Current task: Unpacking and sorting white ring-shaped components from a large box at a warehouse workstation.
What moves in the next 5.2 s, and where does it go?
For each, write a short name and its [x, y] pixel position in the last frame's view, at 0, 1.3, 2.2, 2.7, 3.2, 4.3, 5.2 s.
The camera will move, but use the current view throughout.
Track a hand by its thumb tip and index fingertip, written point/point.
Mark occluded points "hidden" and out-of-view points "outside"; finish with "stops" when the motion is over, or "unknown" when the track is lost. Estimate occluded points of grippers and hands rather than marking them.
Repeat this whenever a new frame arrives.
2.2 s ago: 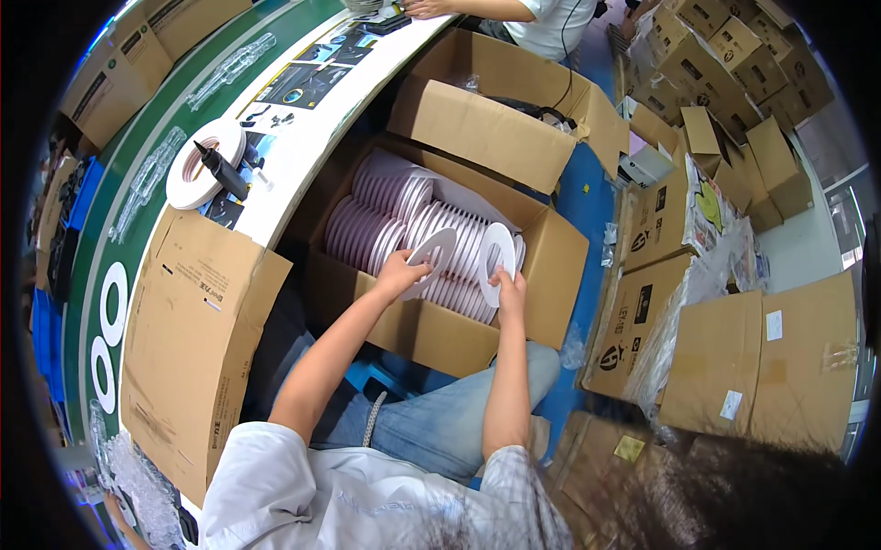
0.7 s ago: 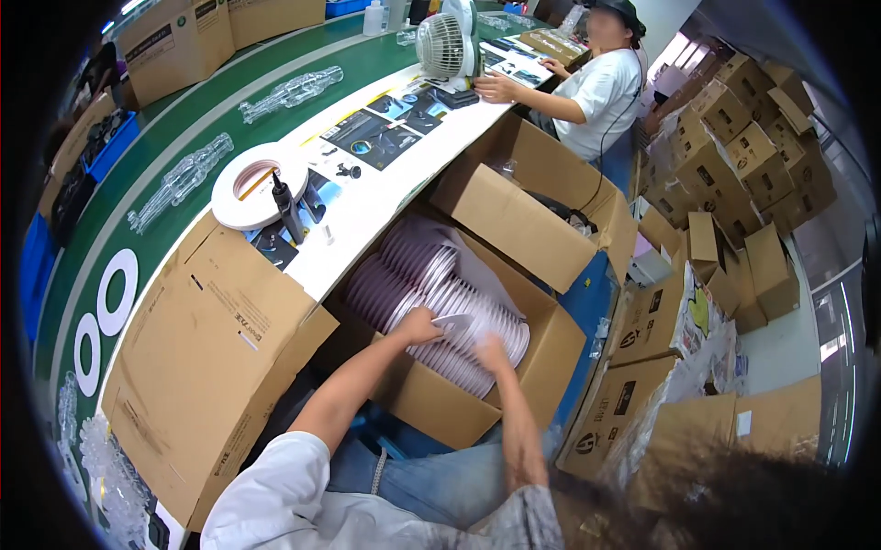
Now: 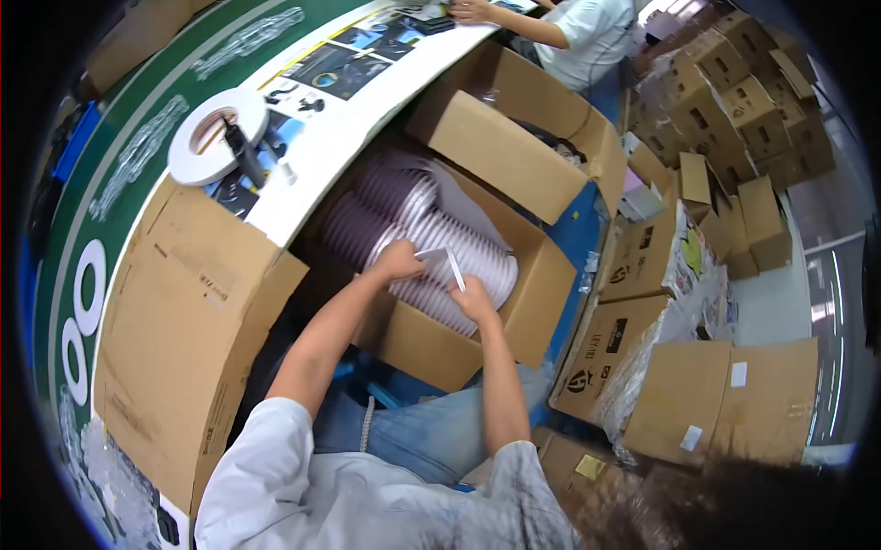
white plastic ring: [432, 257] [434, 224] [448, 248] [411, 249] [459, 210] [453, 290] [244, 50]
white plastic ring: [456, 269] [447, 272] [439, 270] [460, 258] [446, 257] [447, 272] [255, 41]
left hand: [423, 270]/[412, 267] [441, 261]/[430, 253] [438, 274]/[434, 261] [408, 248]/[408, 248] [532, 341]/[536, 346] [454, 285]/[448, 249] [195, 31]/[169, 34]
right hand: [459, 289]/[462, 286] [455, 291]/[451, 290] [453, 292]/[453, 292] [493, 281]/[483, 262] [511, 285]/[510, 281] [464, 305]/[469, 301] [455, 299]/[444, 296]

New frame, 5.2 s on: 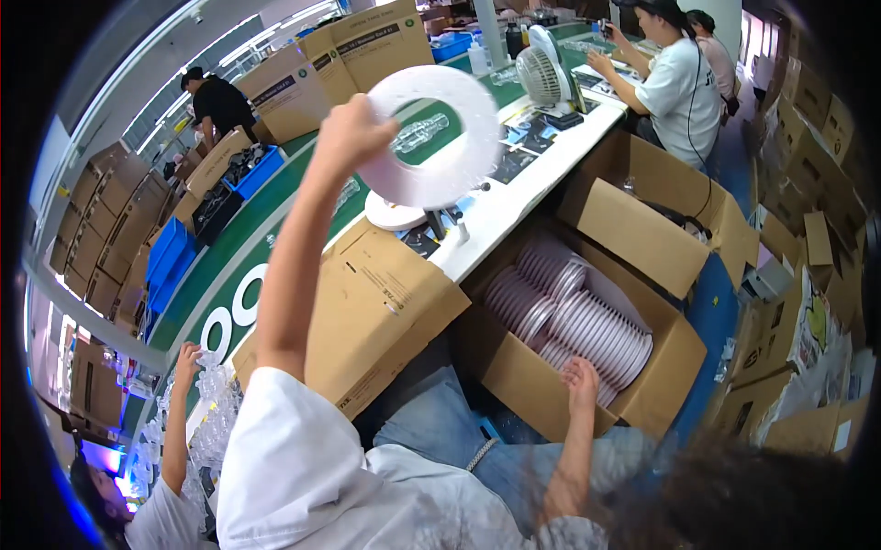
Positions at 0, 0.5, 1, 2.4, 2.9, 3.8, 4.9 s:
white plastic ring: [425, 140] [401, 191] [408, 197] hidden hidden hidden hidden
white plastic ring: [431, 135] [399, 186] [410, 190] stops
white plastic ring: hidden hidden hidden [527, 330] [537, 314] [575, 338] [574, 301]
white plastic ring: hidden hidden hidden hidden [536, 318] [583, 351] [605, 351]
left hand: [389, 121]/[367, 117] [379, 185]/[371, 185] [392, 198]/[381, 193] [515, 347]/[520, 339] [525, 328]/[530, 328] [562, 339]/[566, 340] [568, 281]/[573, 287]
right hand: [584, 361]/[575, 358] [576, 365]/[570, 363] [583, 369]/[578, 366] [586, 368]/[594, 361] [575, 353]/[570, 356] [597, 342]/[581, 344] [617, 346]/[601, 343]

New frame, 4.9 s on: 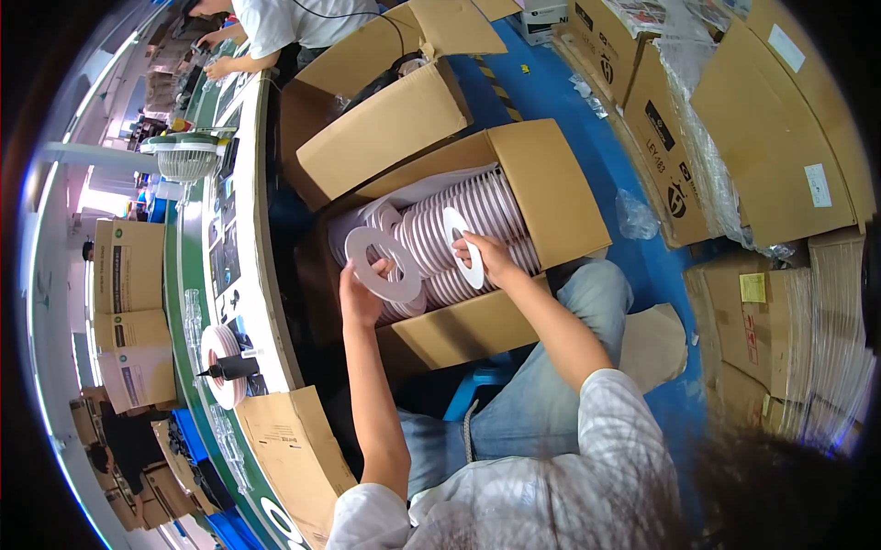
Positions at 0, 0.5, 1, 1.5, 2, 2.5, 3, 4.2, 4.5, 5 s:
white plastic ring: [383, 264] [400, 262] [410, 260] [409, 276] [404, 284] [410, 284] [407, 288] [439, 245] [429, 250] [427, 265]
white plastic ring: [464, 247] [463, 249] [464, 247] [461, 236] [466, 227] [451, 220] [456, 217] [499, 191] [452, 239] [447, 252]
left hand: [355, 267]/[372, 254] [385, 265]/[394, 259] [399, 271]/[404, 271] [407, 283]/[408, 278] [402, 293]/[402, 287] [408, 293]/[409, 288] [408, 298]/[409, 288] [438, 261]/[430, 260] [433, 269]/[426, 265] [427, 281]/[413, 260]
right hand: [465, 233]/[455, 246] [465, 232]/[455, 245] [467, 232]/[457, 245] [486, 218]/[464, 230] [456, 260]/[449, 232] [457, 258]/[449, 231] [470, 237]/[462, 216] [484, 226]/[488, 225] [473, 253]/[476, 242] [461, 276]/[467, 268]

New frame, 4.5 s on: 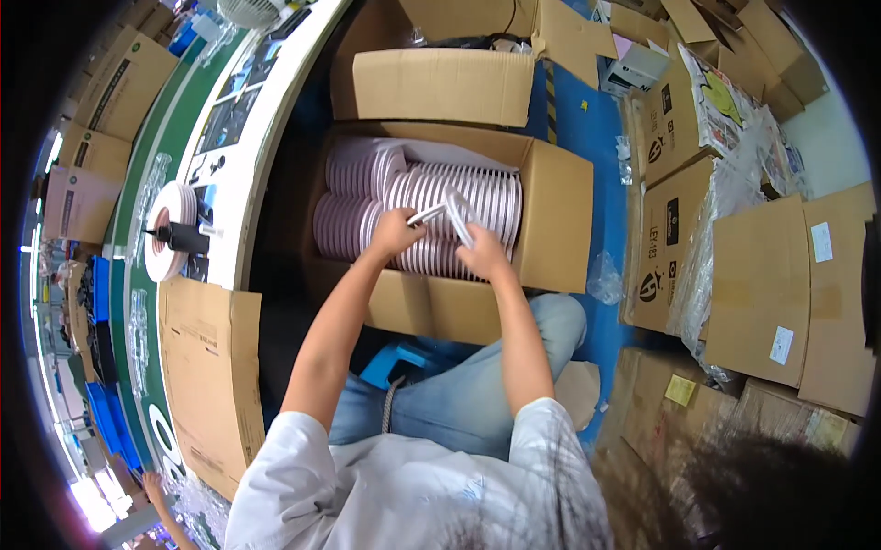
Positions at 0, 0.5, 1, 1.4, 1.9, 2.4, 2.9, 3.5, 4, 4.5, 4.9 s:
white plastic ring: [425, 214] [417, 227] [404, 237] [411, 242] [385, 187] [409, 181] [411, 217] [394, 225] [403, 225] [418, 214] [416, 217]
white plastic ring: [458, 217] [446, 226] [465, 204] [453, 231] [458, 227] [452, 234] [442, 239] [439, 244] [467, 202] [472, 216] [456, 203]
left hand: [420, 234]/[414, 226] [409, 242]/[405, 215] [401, 249]/[393, 212] [408, 250]/[404, 216] [389, 221]/[384, 206] [418, 236]/[411, 226] [403, 241]/[398, 232] [394, 246]/[383, 240] [396, 242]/[387, 239] [413, 229]/[403, 232] [382, 212]/[411, 215]
right hand: [471, 240]/[477, 231] [448, 254]/[456, 250] [439, 251]/[447, 245] [442, 259]/[449, 247] [446, 249]/[446, 252] [440, 255]/[443, 255] [436, 246]/[437, 247] [441, 257]/[442, 258] [461, 241]/[464, 242] [475, 244]/[479, 242] [489, 227]/[474, 202]

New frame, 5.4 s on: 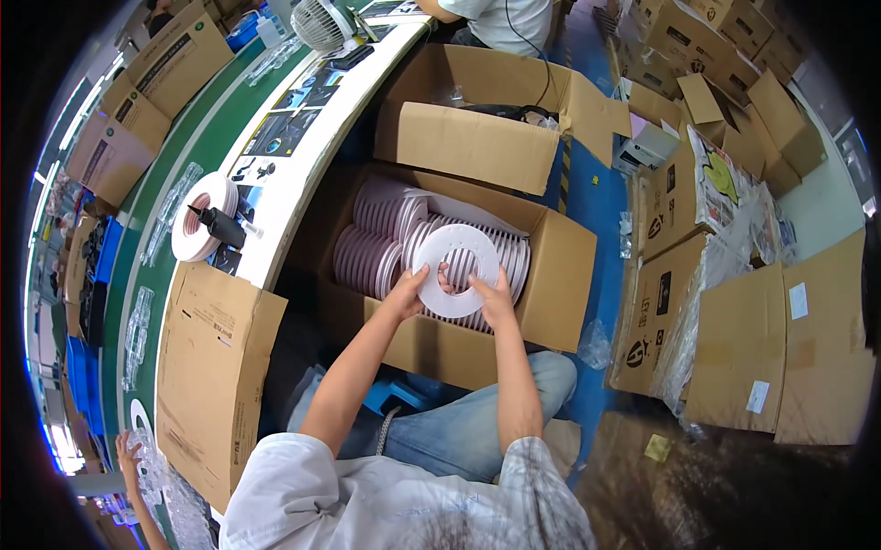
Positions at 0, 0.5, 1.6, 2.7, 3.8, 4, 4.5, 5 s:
white plastic ring: [453, 269] [448, 275] [160, 118] [210, 210] hidden hidden hidden hidden
white plastic ring: [457, 271] [449, 289] [162, 110] [210, 203] [199, 208] [205, 206] [202, 207] [198, 209]
left hand: [422, 260]/[443, 266] [410, 256]/[450, 275] [140, 129]/[142, 130] [198, 220]/[190, 223] [209, 252]/[201, 219] [214, 245]/[206, 216] [214, 245]/[207, 217] [209, 250]/[198, 222]
right hand: [474, 279]/[488, 257] [473, 286]/[488, 252] [463, 280]/[460, 278] [467, 295]/[464, 297] [465, 299]/[463, 301] stops

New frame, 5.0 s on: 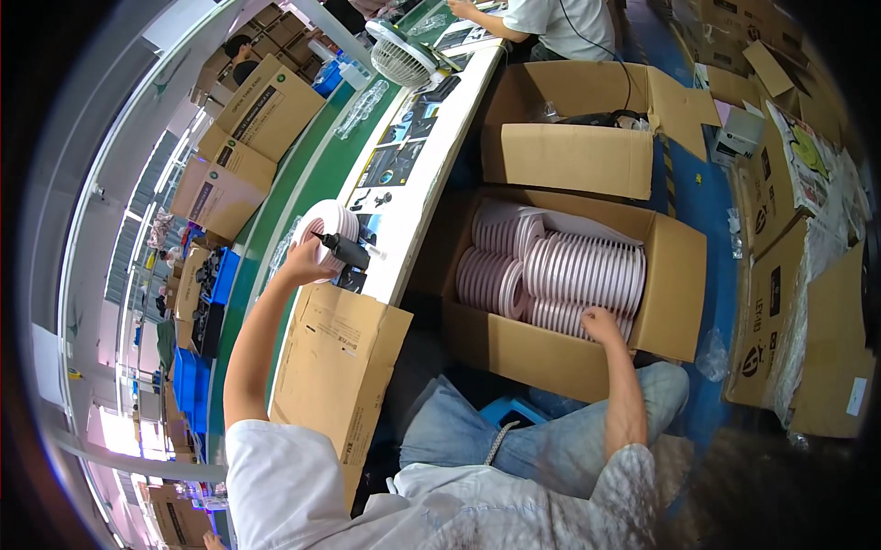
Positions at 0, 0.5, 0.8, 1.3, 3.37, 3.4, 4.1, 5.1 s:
white plastic ring: hidden hidden hidden hidden [576, 297] [570, 295] [540, 284] [553, 277]
left hand: [333, 274]/[321, 250] [330, 280]/[314, 223] [329, 279]/[317, 228] [325, 281]/[307, 230] [564, 301]/[572, 298] [558, 299]/[566, 296] [529, 268]/[540, 275] [541, 273]/[550, 275]
right hand: [584, 316]/[584, 318] [585, 317]/[584, 320] [583, 317]/[581, 319] [582, 318]/[581, 319] [590, 288]/[582, 293] [592, 286]/[581, 291] [600, 280]/[580, 285] [601, 285]/[584, 286]

